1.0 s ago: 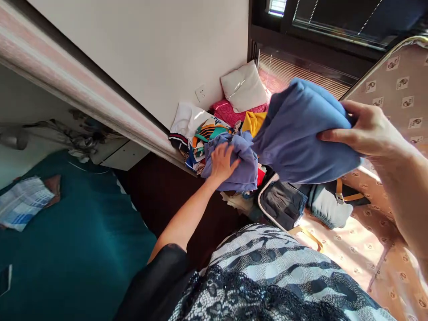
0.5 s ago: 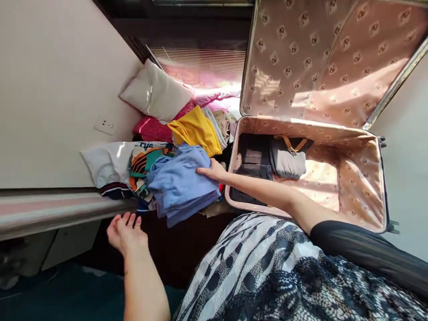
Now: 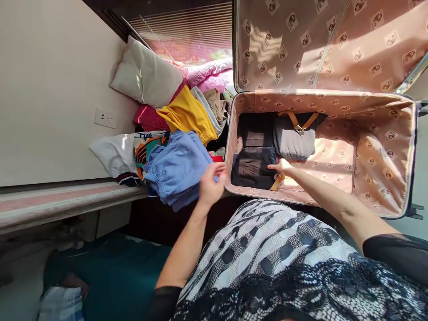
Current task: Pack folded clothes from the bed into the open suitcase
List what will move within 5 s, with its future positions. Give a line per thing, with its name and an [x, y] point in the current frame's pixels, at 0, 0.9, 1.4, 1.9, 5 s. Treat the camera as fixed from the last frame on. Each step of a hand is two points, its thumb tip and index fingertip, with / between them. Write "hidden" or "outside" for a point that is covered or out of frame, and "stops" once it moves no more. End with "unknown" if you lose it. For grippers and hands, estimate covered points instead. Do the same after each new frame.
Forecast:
folded black garment: [254, 168] [253, 169] [274, 162] [171, 145] [161, 160]
folded gray pants: [294, 140] [294, 140] [294, 140] [294, 140] [306, 172]
folded dark garment with teal trim: [255, 130] [255, 130] [255, 130] [255, 130] [281, 159]
left hand: [235, 172]/[233, 162] [250, 167]/[241, 164] unknown
right hand: [264, 157]/[267, 156] [258, 174]/[258, 166] [283, 165]/[276, 150] [197, 172]/[190, 134] [319, 167]/[322, 167]

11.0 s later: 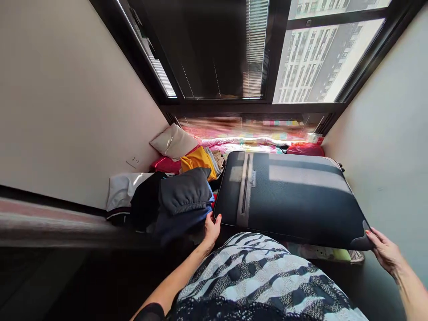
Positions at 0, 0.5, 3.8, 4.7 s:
dark suitcase with pink lining: [289, 199] [288, 198] [293, 197] [305, 191]
left hand: [221, 214]/[218, 212] [236, 215]/[234, 201] [218, 211]/[214, 206] [221, 192]/[222, 192]

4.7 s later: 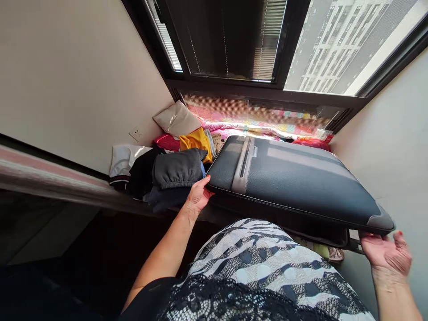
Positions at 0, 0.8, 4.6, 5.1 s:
folded gray pants: [178, 169] [178, 169] [251, 185] [244, 175]
dark suitcase with pink lining: [294, 187] [283, 179] stops
left hand: [211, 175]/[212, 176] [212, 144]/[220, 143] [220, 179]/[218, 175] [219, 196]/[221, 193]

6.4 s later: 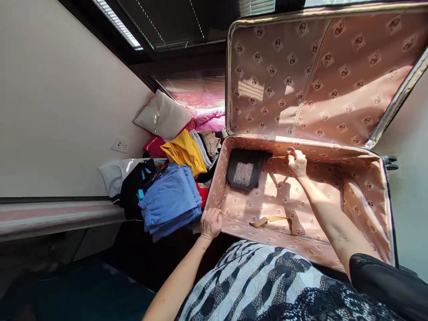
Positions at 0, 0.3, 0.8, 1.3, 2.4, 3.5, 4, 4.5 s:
tan suitcase strap: [284, 156] [287, 145] [289, 144] [288, 145] stops
tan suitcase strap: [275, 220] [275, 220] [275, 220] [275, 220] [275, 220] [275, 220] [264, 223] [274, 222]
right hand: [288, 154]/[286, 157] [294, 139]/[295, 142] [296, 132]/[297, 134] [294, 137]/[292, 133] [287, 139]/[288, 136] [284, 177]/[284, 174] [269, 227]/[269, 224] [269, 219]/[277, 219]

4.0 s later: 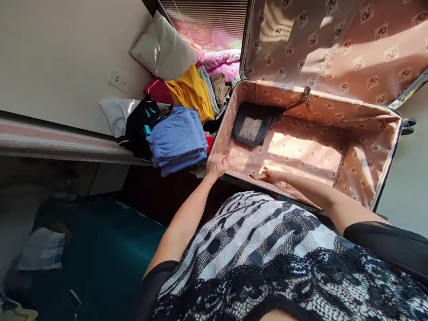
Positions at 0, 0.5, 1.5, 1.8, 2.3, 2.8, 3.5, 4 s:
tan suitcase strap: [262, 175] [274, 172] [269, 190] [267, 188] [265, 189] [264, 189] [261, 190] hidden
left hand: [223, 159]/[226, 161] [225, 159]/[227, 161] [259, 185]/[261, 184] [260, 186]/[260, 185] [260, 185]/[261, 184] [261, 186]/[261, 185] [255, 182]/[259, 182] [188, 161]/[193, 158]
right hand: [265, 180]/[266, 178] [268, 171]/[275, 172] [286, 191]/[285, 195] [284, 188]/[282, 189] [279, 189]/[279, 190] [276, 193]/[278, 188] [278, 186]/[281, 192] [238, 163]/[248, 165]

